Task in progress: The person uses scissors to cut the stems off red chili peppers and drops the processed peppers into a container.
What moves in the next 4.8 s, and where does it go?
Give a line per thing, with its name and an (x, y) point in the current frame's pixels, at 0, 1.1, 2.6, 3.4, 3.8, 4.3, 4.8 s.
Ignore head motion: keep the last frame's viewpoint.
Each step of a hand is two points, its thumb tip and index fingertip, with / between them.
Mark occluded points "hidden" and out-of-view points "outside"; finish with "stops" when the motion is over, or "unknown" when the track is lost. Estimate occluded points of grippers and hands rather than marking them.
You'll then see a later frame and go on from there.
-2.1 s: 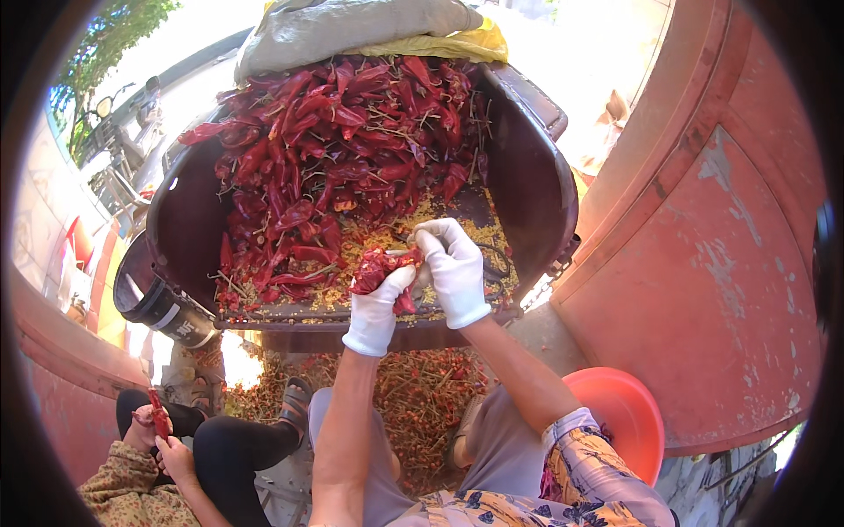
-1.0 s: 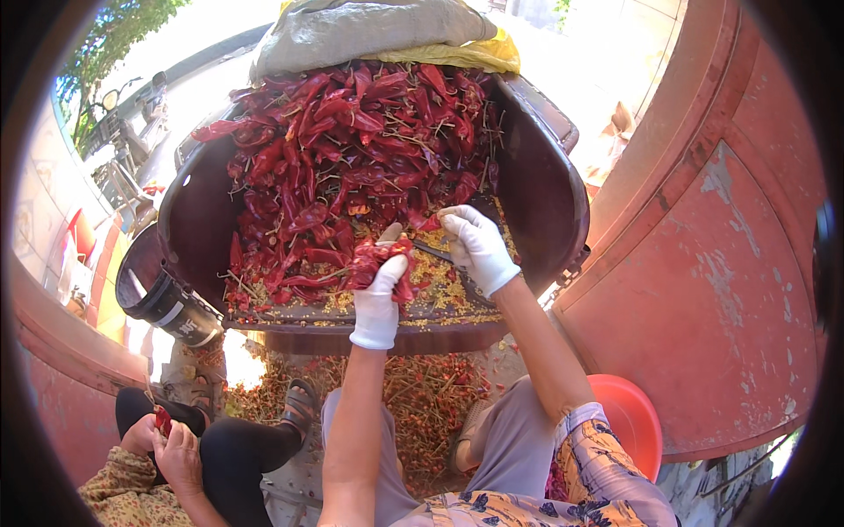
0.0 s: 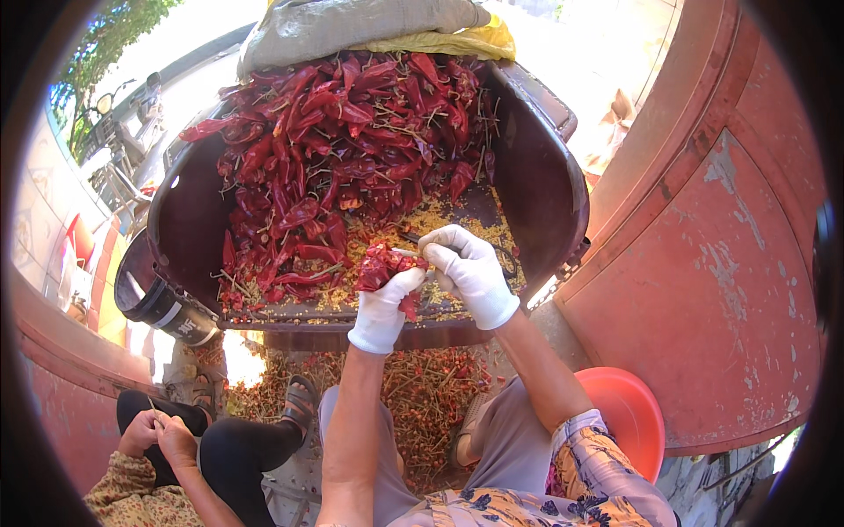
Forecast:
black metal scissors: (414, 238) (414, 238) (414, 238) (414, 238) (414, 238) (440, 248) (457, 255)
large handful of red chili peppers: (386, 269) (360, 264) (399, 276) (341, 270) (363, 264) (410, 279) (382, 262)
left hand: (418, 269)/(415, 259) (342, 246)/(351, 244) (424, 286)/(428, 273) (328, 252)/(342, 239) (357, 247)/(370, 240) (421, 283)/(415, 259) (409, 264)/(402, 248)
right hand: (432, 249)/(425, 245) (413, 214)/(407, 207) (441, 240)/(430, 239) (426, 292)/(426, 302) (412, 211)/(430, 209) (439, 261)/(444, 248) (468, 259)/(473, 242)

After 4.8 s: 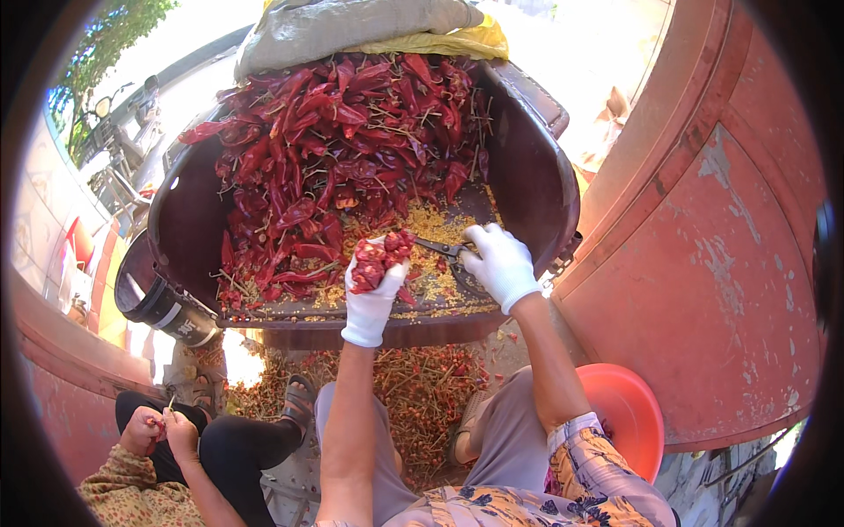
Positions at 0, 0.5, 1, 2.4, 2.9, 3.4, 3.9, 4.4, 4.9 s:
black metal scissors: (451, 250) (455, 251) (417, 259) (395, 305) (408, 273) (466, 243) stops
large handful of red chili peppers: (378, 260) (360, 264) (354, 267) (332, 294) (365, 316) (448, 336) (406, 299) (371, 260) (422, 286)
left hand: (406, 261)/(398, 245) (375, 257)/(378, 243) (365, 256)/(375, 257) (361, 310)/(358, 281) (392, 353)/(397, 328) (459, 360)/(463, 337) (430, 318)/(432, 303) (387, 254)/(389, 240) (428, 288)/(417, 270)
right hand: (464, 256)/(469, 239) (469, 271)/(473, 234) (426, 282)/(420, 246) (416, 316)/(397, 284) (425, 295)/(414, 263) (373, 257)/(374, 244) (379, 236)/(383, 236) (416, 236)/(408, 244) (425, 244)/(422, 235)

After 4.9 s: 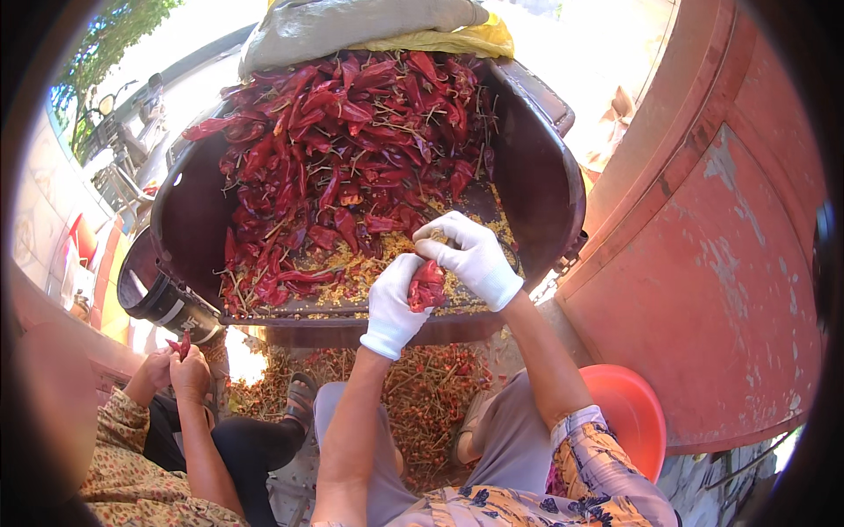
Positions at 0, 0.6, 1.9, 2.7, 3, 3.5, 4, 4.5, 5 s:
large handful of red chili peppers: (425, 285) (412, 273) (390, 291) (396, 294) (565, 296) hidden hidden hidden hidden
small handful of red chili peppers: hidden hidden hidden hidden hidden hidden (382, 213) (370, 256) (385, 265)
left hand: (431, 287)/(420, 268) (437, 286)/(435, 269) (411, 312)/(414, 292) (399, 291)/(396, 260) (579, 320)/(571, 277) (438, 270)/(448, 248) (348, 254)/(348, 243) (370, 254)/(372, 247) (396, 267)/(395, 254)
right hand: (428, 242)/(425, 233) (439, 229)/(427, 226) (416, 245)/(400, 243) (472, 200)/(455, 198) (375, 266)/(362, 271) (381, 369)/(371, 366) (397, 226)/(399, 213) (403, 249)/(399, 237) (403, 250)/(397, 248)

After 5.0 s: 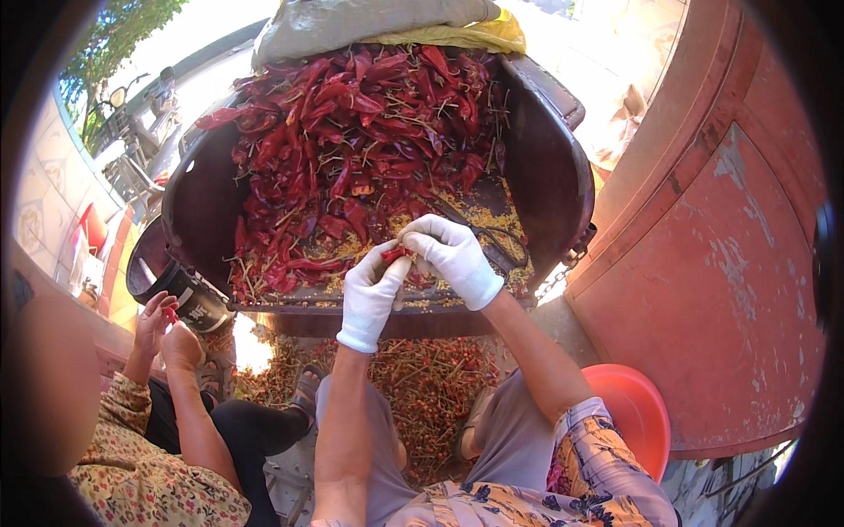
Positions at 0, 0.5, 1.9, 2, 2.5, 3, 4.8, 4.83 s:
black metal scissors: (480, 235) (480, 235) (464, 232) (441, 234) (422, 249) (422, 257) (450, 208) (474, 218)
small handful of red chili peppers: (394, 254) (390, 260) (374, 251) (375, 252) (373, 243) (375, 251) (361, 260) (365, 259)
left hand: (405, 257)/(405, 245) (400, 257)/(403, 256) (383, 253)/(384, 244) (383, 252)/(384, 244) (384, 240)/(386, 236) (389, 250)/(392, 249) (385, 246)/(389, 238) (387, 246)/(390, 239)
right hand: (413, 240)/(406, 238) (410, 250)/(412, 244) (469, 250)/(479, 214) (453, 259)/(453, 226) (426, 275)/(438, 250) (433, 288)/(432, 253) (458, 222)/(465, 215) (450, 223)/(458, 215)

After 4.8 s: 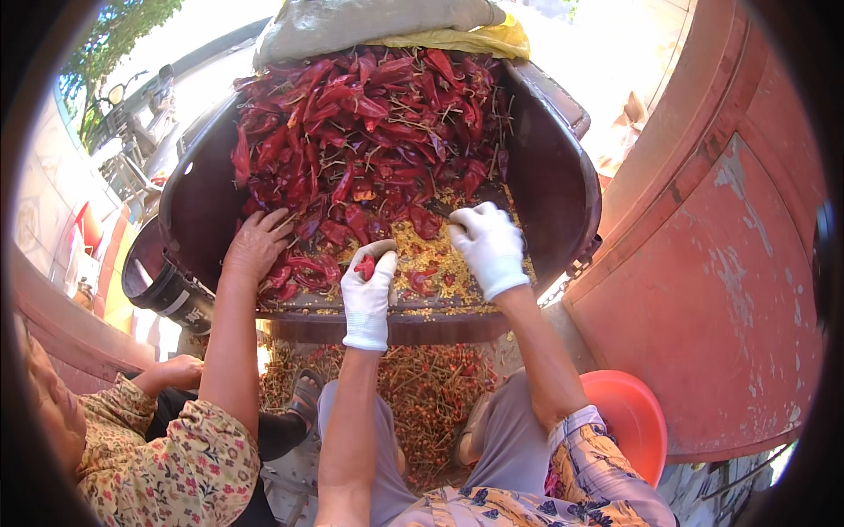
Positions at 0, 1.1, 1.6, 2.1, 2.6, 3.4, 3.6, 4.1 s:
small handful of red chili peppers: (365, 266) (413, 261) (418, 281) (407, 278) (402, 286) (403, 288) (388, 284) (403, 295)
left hand: (388, 253)/(391, 246) (429, 268)/(411, 232) (431, 285)/(427, 259) (421, 272)/(416, 254) (422, 276)/(424, 276) (422, 284)/(426, 281) (409, 277)/(407, 263) (404, 286)/(411, 260)
right hand: (452, 231)/(459, 222) (438, 241)/(440, 253) (435, 264)/(444, 286) (438, 248)/(446, 284) (433, 264)/(427, 251) (450, 242)/(437, 243) (449, 302)/(455, 325) (425, 270)/(427, 266)

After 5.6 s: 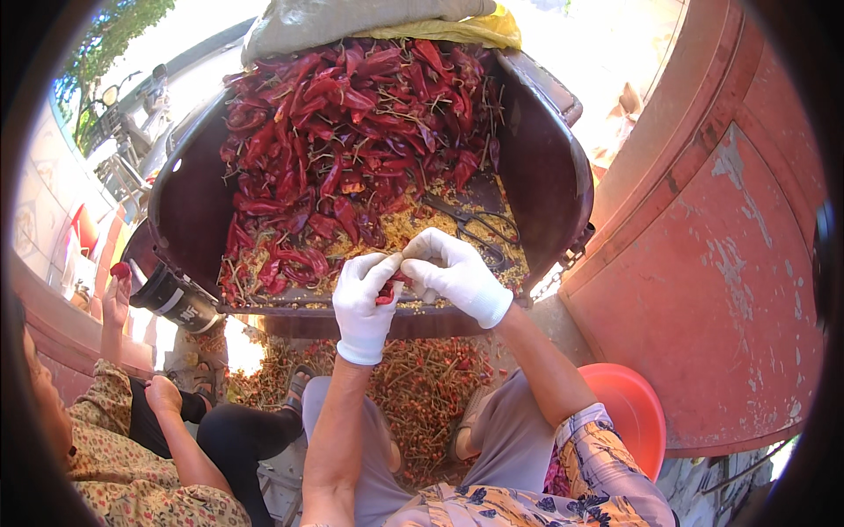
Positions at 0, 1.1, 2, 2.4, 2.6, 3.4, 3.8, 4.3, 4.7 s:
small handful of red chili peppers: (390, 287) (343, 269) (355, 245) (361, 236) (390, 258) (410, 271) (410, 279) (328, 259) (320, 260)
left hand: (393, 282)/(396, 255) (368, 255)/(352, 249) (387, 231)/(357, 211) (375, 232)/(369, 218) (404, 253)/(400, 238) (434, 268)/(424, 253) (430, 278)/(430, 272) (350, 243)/(336, 240) (336, 238)/(329, 239)
right hand: (416, 268)/(407, 260) (429, 248)/(431, 247) (416, 253)/(415, 247) (431, 225)/(429, 215) (429, 224)/(426, 215) (428, 236)/(418, 220) (428, 237)/(415, 237) (417, 305)/(411, 315) (349, 224)/(354, 190)

